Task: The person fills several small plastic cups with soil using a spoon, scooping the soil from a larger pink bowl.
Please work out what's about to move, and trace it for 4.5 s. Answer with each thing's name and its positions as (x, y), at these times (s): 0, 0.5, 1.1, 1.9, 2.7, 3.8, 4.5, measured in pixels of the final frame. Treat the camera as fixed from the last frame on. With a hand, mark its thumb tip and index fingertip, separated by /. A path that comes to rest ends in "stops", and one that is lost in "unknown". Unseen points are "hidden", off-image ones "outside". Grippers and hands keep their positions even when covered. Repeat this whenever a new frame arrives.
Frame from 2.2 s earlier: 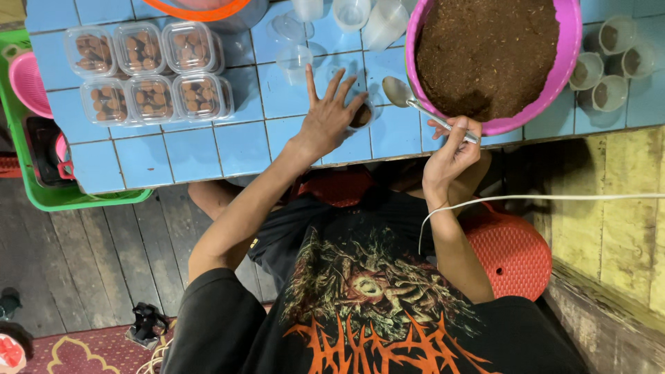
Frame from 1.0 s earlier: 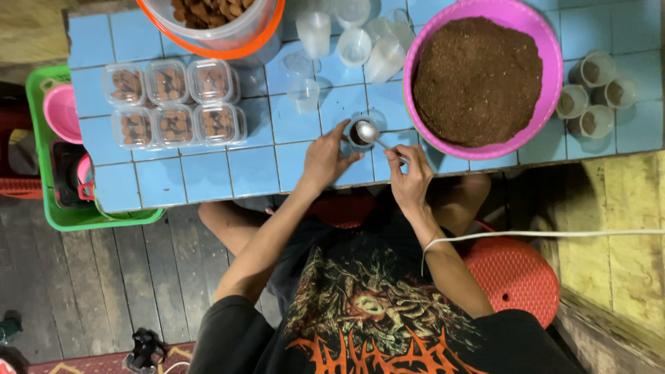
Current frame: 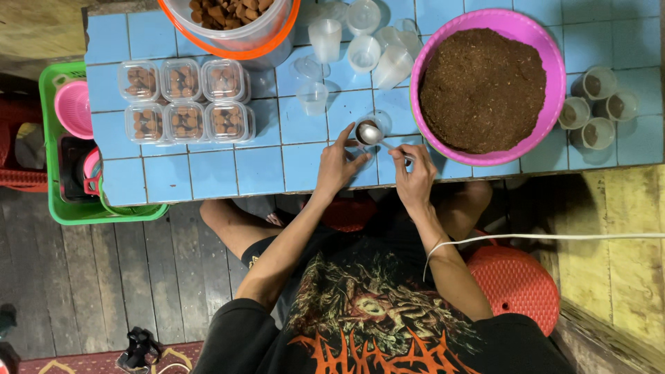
left hand: (370, 157)/(355, 123) (371, 156)/(355, 121) (371, 157)/(356, 120) (370, 156)/(358, 118) (369, 156)/(359, 121) (356, 150)/(364, 112) (366, 162)/(352, 135)
right hand: (395, 149)/(398, 150) (396, 148)/(399, 148) (399, 145)/(400, 146) (398, 144)/(402, 144) (400, 147)/(402, 147) (406, 144)/(404, 147) (407, 143)/(405, 146)

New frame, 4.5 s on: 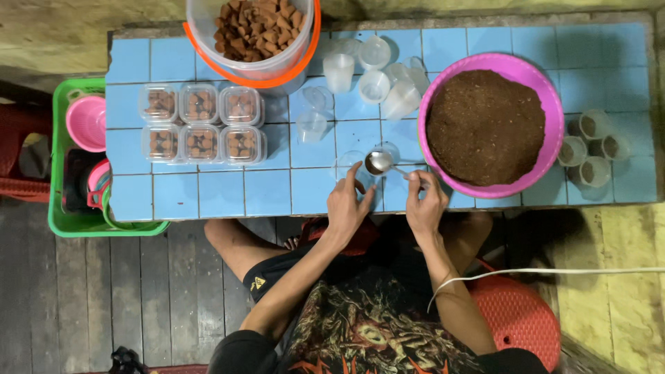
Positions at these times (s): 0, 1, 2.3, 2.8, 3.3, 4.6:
left hand: (373, 189)/(361, 163) (390, 184)/(361, 142) (375, 183)/(362, 146) (376, 181)/(361, 144) (376, 181)/(360, 143) (388, 173)/(351, 120)
right hand: (415, 173)/(412, 176) (412, 172)/(410, 174) (414, 175)/(405, 176) (412, 175)/(402, 177) (409, 174)/(400, 177) (436, 172)/(426, 172)

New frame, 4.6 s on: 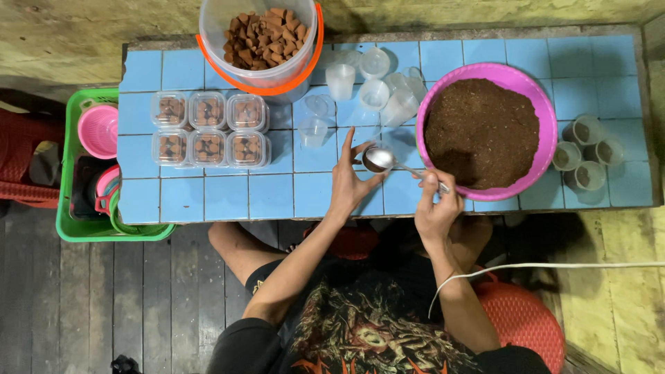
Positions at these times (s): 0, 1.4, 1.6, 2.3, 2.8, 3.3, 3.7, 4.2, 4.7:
metal spoon: (405, 168) (492, 163) (491, 162) (485, 159) (446, 160) (435, 163) (429, 164) (422, 161) (434, 147)
small clear plastic cup with soil: (376, 158) (403, 151) (406, 150) (410, 145) (405, 144) (401, 145) (399, 144) (394, 146) (391, 149)
left hand: (387, 176)/(352, 125) (412, 170)/(377, 118) (415, 169)/(380, 117) (417, 164)/(383, 111) (415, 163)/(377, 108) (410, 164)/(372, 111) (405, 161)/(369, 111) (402, 165)/(362, 112) (398, 168)/(361, 112)
right hand: (433, 173)/(424, 174) (511, 171)/(501, 169) (513, 172)/(502, 169) (521, 173)/(503, 169) (466, 173)/(458, 170) (454, 162)/(450, 167) (447, 160)/(444, 165) (441, 156)/(435, 165) (465, 145)/(453, 151)

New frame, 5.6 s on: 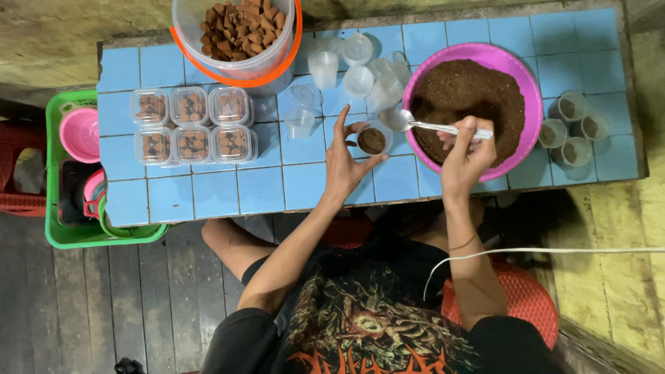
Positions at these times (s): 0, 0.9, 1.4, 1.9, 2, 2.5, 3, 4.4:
metal spoon: (436, 127) (409, 147) (412, 151) (397, 158) (391, 161) (380, 161) stops
small clear plastic cup with soil: (373, 139) (355, 155) (356, 154) (357, 151) stops
left hand: (387, 156)/(345, 105) (353, 177)/(348, 137) (354, 173)/(354, 136) (355, 160)/(340, 135) (346, 155)/(338, 135) (346, 159)/(348, 147) stops
right hand: (471, 120)/(456, 126) (442, 152)/(429, 154) (444, 158)/(431, 160) (419, 160)/(413, 164) (410, 162)/(406, 166) (385, 164)/(393, 163) (381, 163)/(389, 163) (388, 164)/(395, 166)

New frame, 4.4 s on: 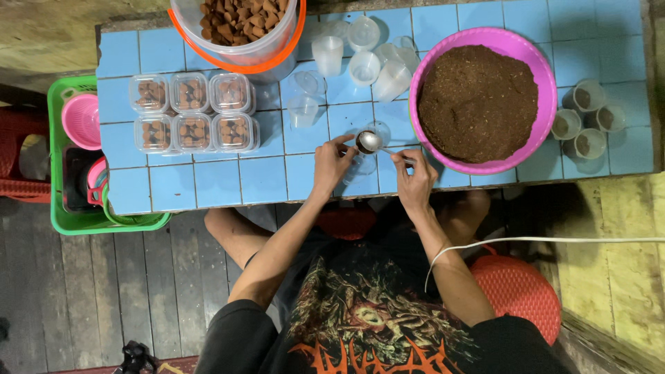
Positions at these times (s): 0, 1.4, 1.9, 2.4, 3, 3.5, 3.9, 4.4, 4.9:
metal spoon: (388, 151) (388, 154) (392, 152) (404, 146) (402, 149) (399, 151) (403, 154) (394, 151) (394, 156)
left hand: (353, 148)/(354, 136) (357, 149)/(357, 138) (362, 152)/(358, 138) (351, 164)/(356, 151) (351, 134)/(357, 122) (351, 160)/(339, 138) (355, 151)/(352, 126) (368, 156)/(344, 125) (382, 161)/(352, 123)
right hand: (394, 155)/(401, 157) (392, 156)/(399, 159) (402, 152)/(405, 158) (429, 149)/(420, 152) (431, 153)/(420, 156) (428, 153)/(415, 157) (431, 158)/(419, 159) (401, 164)/(400, 160) (413, 150)/(406, 157)

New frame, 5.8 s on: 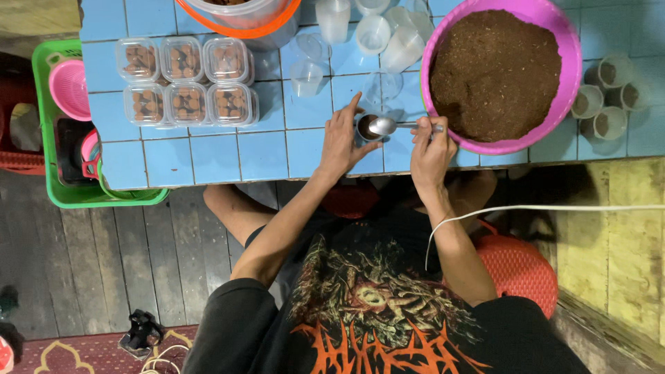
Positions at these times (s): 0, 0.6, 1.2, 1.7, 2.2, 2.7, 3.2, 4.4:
metal spoon: (403, 126) (396, 121) (394, 124) (392, 126) (392, 126) (392, 134) (400, 132) (490, 118)
left hand: (380, 145)/(358, 93) (379, 145)/(360, 95) (376, 146)/(359, 95) (377, 147)/(357, 98) (380, 147)/(358, 104) (386, 145)/(351, 101) (380, 151)/(341, 106) (355, 123)/(334, 106)
right hand: (426, 120)/(420, 126) (414, 111)/(411, 118) (413, 113)/(410, 120) (420, 117)/(412, 127) (416, 120)/(408, 130) (411, 126)/(405, 136) (432, 135)/(419, 139) (498, 139)/(512, 143)

